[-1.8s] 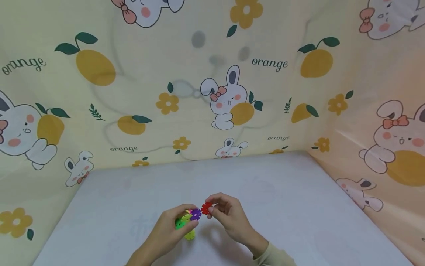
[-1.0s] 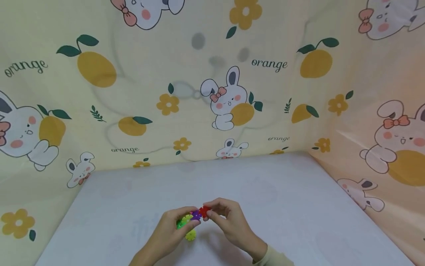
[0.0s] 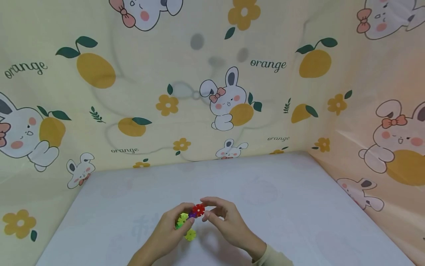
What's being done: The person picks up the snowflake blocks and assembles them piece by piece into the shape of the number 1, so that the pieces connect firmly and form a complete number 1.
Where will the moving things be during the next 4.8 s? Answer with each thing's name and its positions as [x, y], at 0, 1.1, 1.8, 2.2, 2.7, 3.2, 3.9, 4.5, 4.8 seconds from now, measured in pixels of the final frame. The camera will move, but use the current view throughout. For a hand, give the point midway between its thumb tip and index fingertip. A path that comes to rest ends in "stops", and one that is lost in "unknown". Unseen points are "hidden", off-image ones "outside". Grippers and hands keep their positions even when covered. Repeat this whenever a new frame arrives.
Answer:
multicolored snowflake block chain: [183, 219] [166, 212] [167, 214] [172, 218] [178, 222] [178, 222] [180, 223] stops
red snowflake block: [199, 210] [179, 196] [181, 201] [188, 207] [193, 212] [194, 214] stops
yellow snowflake block: [190, 235] [190, 235] [195, 238] [203, 212] [206, 206] [206, 207] [205, 209] stops
left hand: [201, 212] [182, 194] [188, 199] [194, 207] [201, 214] [201, 215] stops
right hand: [206, 206] [193, 233] [198, 233] [207, 209] [212, 204] [212, 204] [210, 203] [211, 207] [210, 208]

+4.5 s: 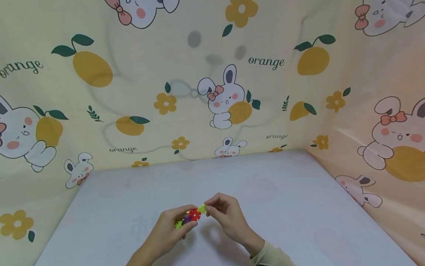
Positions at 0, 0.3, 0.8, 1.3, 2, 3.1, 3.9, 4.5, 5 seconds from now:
multicolored snowflake block chain: [179, 224] [179, 224] [180, 225] [180, 224] [181, 224] [166, 215] stops
red snowflake block: [195, 214] [195, 215] [196, 217] [196, 217] [196, 216] [177, 206] [173, 205] [174, 205] [176, 207]
yellow snowflake block: [202, 209] [202, 210] [203, 211] [203, 211] [202, 212] [184, 200] [179, 197] [179, 199] [181, 200]
yellow snowflake block: [184, 214] [184, 214] [184, 214] [184, 214] [184, 214] [184, 214] [184, 214] [188, 214] [194, 204]
left hand: [202, 216] [202, 215] [204, 217] [204, 216] [204, 216] [189, 204] [185, 203] [187, 204] [188, 204]
right hand: [209, 206] [209, 206] [209, 207] [209, 208] [209, 208] [205, 208] [188, 212] [190, 214] [196, 204]

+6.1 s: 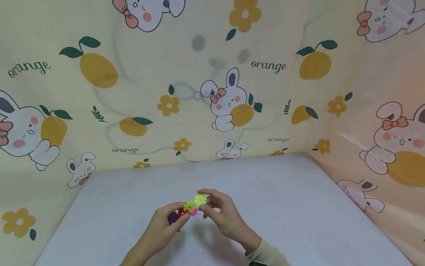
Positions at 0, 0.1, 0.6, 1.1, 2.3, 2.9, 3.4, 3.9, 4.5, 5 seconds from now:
right hand: [202, 199] [201, 199] [199, 204] [204, 201] [204, 200] [195, 218] [197, 216] [191, 223] [199, 214] [201, 216]

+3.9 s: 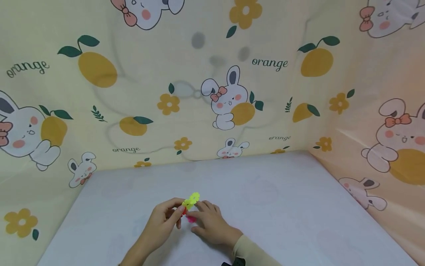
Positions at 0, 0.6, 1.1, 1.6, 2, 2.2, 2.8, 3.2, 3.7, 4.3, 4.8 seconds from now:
multicolored snowflake block chain: [174, 217] [174, 218] [175, 218] [169, 234] [170, 235] [169, 236] [170, 240] [170, 240] [175, 221] stops
red snowflake block: [184, 211] [185, 212] [185, 212] hidden hidden hidden hidden hidden [176, 217] stops
yellow snowflake block: [188, 203] [188, 203] [189, 203] [181, 203] [182, 204] [180, 205] [179, 207] [180, 209] [183, 211] stops
yellow snowflake block: [195, 197] [194, 197] [195, 197] [187, 196] [188, 197] [186, 198] [186, 201] [187, 201] [190, 205] stops
pink snowflake block: [192, 218] [199, 214] [202, 215] [202, 206] [202, 200] [203, 200] [200, 202] [200, 199] [201, 199] [199, 201] [198, 201]
right hand: [192, 223] [201, 213] [202, 215] [203, 201] [205, 196] [206, 195] [203, 197] stops

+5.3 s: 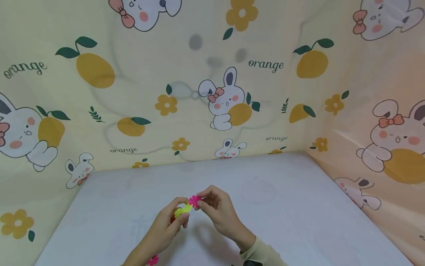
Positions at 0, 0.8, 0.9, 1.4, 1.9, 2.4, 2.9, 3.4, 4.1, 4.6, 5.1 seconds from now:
multicolored snowflake block chain: [173, 221] [173, 221] [173, 221] [172, 221] [171, 242] [172, 234] [178, 231] [182, 223] [185, 221] [188, 222] [191, 223]
red snowflake block: hidden hidden hidden hidden hidden [175, 216] [175, 215] [176, 207] [181, 204] [185, 205] [188, 207]
yellow snowflake block: [179, 213] [179, 214] [179, 214] [178, 213] [180, 209] [172, 204] [169, 203] [171, 198] [179, 196] [184, 197] [188, 198]
yellow snowflake block: [187, 209] [187, 209] [187, 210] [186, 209] [187, 203] [175, 195] [169, 195] [167, 190] [177, 187] [183, 188] [188, 190]
pink snowflake block: [195, 202] [195, 203] [195, 203] [193, 201] [192, 195] [175, 185] [166, 186] [163, 181] [175, 178] [182, 179] [186, 181]
left hand: [196, 208] [195, 210] [196, 210] [195, 208] [194, 203] [182, 194] [177, 195] [178, 192] [182, 193] [184, 194] [189, 196]
right hand: [201, 199] [201, 200] [201, 201] [199, 199] [200, 194] [186, 213] [182, 225] [185, 224] [189, 223] [192, 222] [196, 224]

